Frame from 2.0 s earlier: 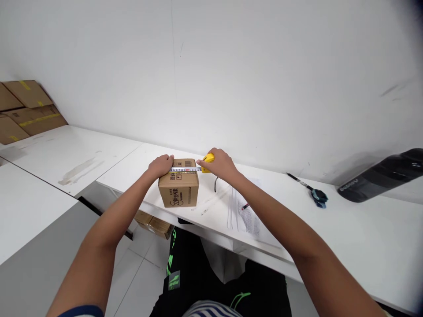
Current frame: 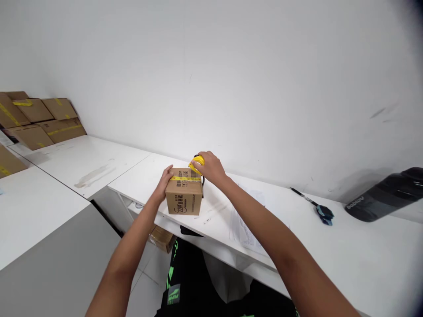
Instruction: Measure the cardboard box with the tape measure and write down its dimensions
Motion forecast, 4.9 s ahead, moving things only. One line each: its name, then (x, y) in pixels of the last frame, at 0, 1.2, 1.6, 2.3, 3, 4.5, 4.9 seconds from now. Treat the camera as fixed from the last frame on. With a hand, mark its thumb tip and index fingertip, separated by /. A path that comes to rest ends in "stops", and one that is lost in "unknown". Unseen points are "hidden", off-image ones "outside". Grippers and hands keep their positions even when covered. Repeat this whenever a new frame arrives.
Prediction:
small cardboard box with yellow tape: (184, 191) (193, 191) (186, 203) (202, 207) (201, 201) (195, 189) (195, 189)
yellow tape measure: (197, 163) (195, 168) (189, 174) (186, 186) (225, 187) (255, 234) (244, 229)
red and black pen: (245, 214) (245, 214) (245, 214) (245, 214) (245, 214) (257, 202) (307, 234)
left hand: (167, 167)/(171, 166) (182, 185)/(175, 181) (168, 213)/(157, 205) (181, 200)/(173, 188) (181, 198)/(178, 187) (261, 243)/(256, 229) (252, 237)/(244, 223)
right hand: (194, 161)/(196, 156) (191, 171)/(193, 165) (184, 175)/(180, 165) (187, 189)/(181, 185) (226, 188)/(218, 182) (270, 204)/(266, 202) (279, 218)/(274, 226)

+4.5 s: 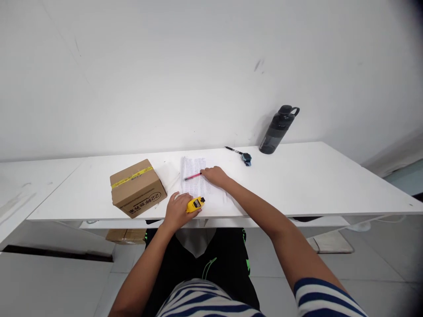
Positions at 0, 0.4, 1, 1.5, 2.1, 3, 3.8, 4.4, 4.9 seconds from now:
small cardboard box with yellow tape: (137, 188) (137, 188) (137, 188) (137, 188) (137, 188) (137, 188) (137, 188) (154, 199) (150, 194)
yellow tape measure: (195, 204) (187, 204) (189, 205) (189, 204) (189, 204) (188, 205) (108, 205) (109, 190) (164, 175)
red and black pen: (194, 176) (225, 188) (222, 186) (223, 186) (223, 186) (228, 189) (144, 191) stops
left hand: (200, 210)/(195, 200) (193, 208)/(187, 198) stops
right hand: (205, 173)/(203, 172) (209, 183)/(209, 190) (207, 186)/(214, 195) (208, 185)/(215, 194) (209, 186)/(218, 194) (214, 180)/(215, 183) (105, 216)/(109, 191) (111, 199)/(94, 177) (163, 184)/(156, 163)

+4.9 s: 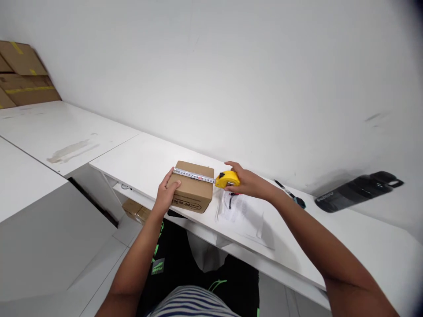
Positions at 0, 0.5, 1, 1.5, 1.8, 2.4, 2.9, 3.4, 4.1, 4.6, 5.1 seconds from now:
small cardboard box with yellow tape: (192, 187) (189, 185) (190, 186) (189, 188) (190, 184) (189, 184) (188, 183) (189, 183) (188, 180) (186, 184) (185, 183)
yellow tape measure: (227, 180) (213, 171) (188, 154) (195, 166) (216, 184) (217, 185) (216, 182) (219, 163) (218, 167) (173, 157) (192, 164)
left hand: (179, 180)/(173, 168) (179, 179)/(171, 168) (175, 180)/(161, 171) (177, 176)/(171, 169) (177, 175)/(171, 169) (176, 175)/(171, 169) (176, 175)/(170, 169) (175, 176)/(169, 170) (169, 181)/(160, 170) (173, 172)/(167, 166) (172, 172)/(167, 165)
right hand: (224, 188)/(222, 164) (211, 178)/(211, 157) (184, 158)/(189, 144) (191, 171)/(194, 161) (211, 190)/(216, 177) (211, 189)/(218, 175) (210, 186)/(218, 172) (213, 167)/(224, 155) (220, 163)/(219, 161) (172, 162)/(172, 147) (189, 170)/(188, 156)

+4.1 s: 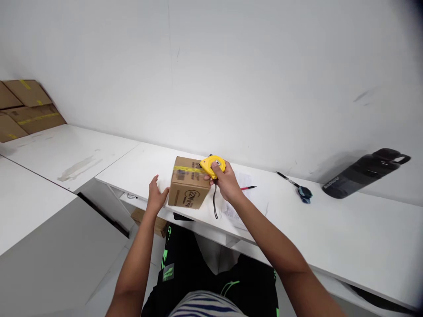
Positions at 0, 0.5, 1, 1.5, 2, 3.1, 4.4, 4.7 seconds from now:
small cardboard box with yellow tape: (188, 183) (186, 187) (185, 186) (184, 183) (184, 183) (181, 176) stops
yellow tape measure: (213, 166) (170, 163) (187, 167) (211, 170) (209, 166) (220, 214) (238, 217) (237, 217)
red and black pen: (247, 188) (247, 188) (247, 188) (247, 188) (247, 188) (247, 188) (272, 207) (271, 208)
left hand: (170, 185)/(161, 177) (172, 177)/(166, 172) (170, 177)/(165, 171) (170, 177)/(166, 168) (170, 177)/(165, 169) (213, 213)/(211, 205) (243, 221)/(235, 212) (243, 222)/(235, 212)
right hand: (213, 162)/(214, 161) (169, 168)/(168, 153) (186, 172)/(184, 160) (210, 175)/(209, 161) (207, 170)/(208, 154) (221, 224)/(225, 200) (250, 200)/(256, 211) (249, 202)/(256, 212)

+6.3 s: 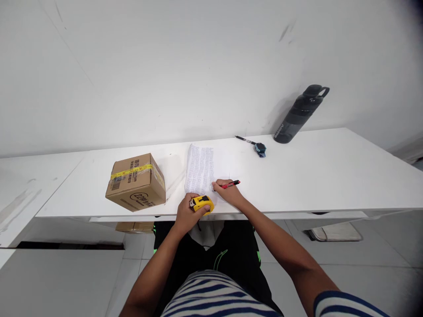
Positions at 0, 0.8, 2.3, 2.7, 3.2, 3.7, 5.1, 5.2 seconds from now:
small cardboard box with yellow tape: (136, 182) (136, 182) (144, 192) (140, 192) (161, 200) (163, 194) (156, 201) (155, 216)
yellow tape measure: (202, 204) (202, 207) (152, 169) (154, 166) (120, 174) (172, 176) (186, 156) (182, 160)
red and black pen: (228, 185) (229, 186) (185, 187) stops
left hand: (208, 207)/(199, 199) (208, 210)/(200, 202) (113, 198)/(110, 187) (114, 196)/(108, 188) (130, 210)/(108, 203) (131, 197)/(131, 185) (124, 218)/(122, 202) (121, 230)/(122, 212)
right hand: (213, 183)/(220, 191) (220, 176)/(220, 173) (149, 178)/(150, 164) (152, 172)/(154, 158) (120, 184)/(124, 168) (169, 185)/(169, 170) (182, 162)/(189, 151) (181, 162)/(184, 155)

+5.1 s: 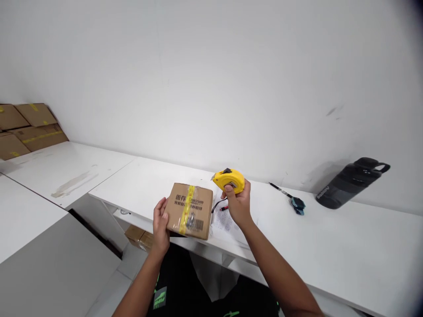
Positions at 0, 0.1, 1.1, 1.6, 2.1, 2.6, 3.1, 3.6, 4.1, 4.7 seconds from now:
small cardboard box with yellow tape: (189, 210) (185, 223) (180, 208) (183, 203) (183, 199) stops
yellow tape measure: (229, 180) (223, 183) (174, 184) (172, 179) (211, 188) (215, 190) stops
left hand: (164, 212)/(163, 200) (160, 221)/(161, 208) (162, 193)/(164, 188) (175, 198)/(168, 187) (174, 197)/(169, 186) (174, 197)/(169, 187) (173, 197)/(169, 186) (174, 197)/(169, 187) (174, 196)/(170, 186) (175, 180)/(166, 187)
right hand: (226, 184)/(232, 178) (224, 184)/(224, 180) (171, 188)/(176, 178) (170, 184)/(175, 175) (209, 193)/(211, 185) (214, 196)/(216, 186) (215, 197)/(217, 186) (215, 198)/(222, 179) (215, 195)/(218, 181) (215, 196)/(217, 185)

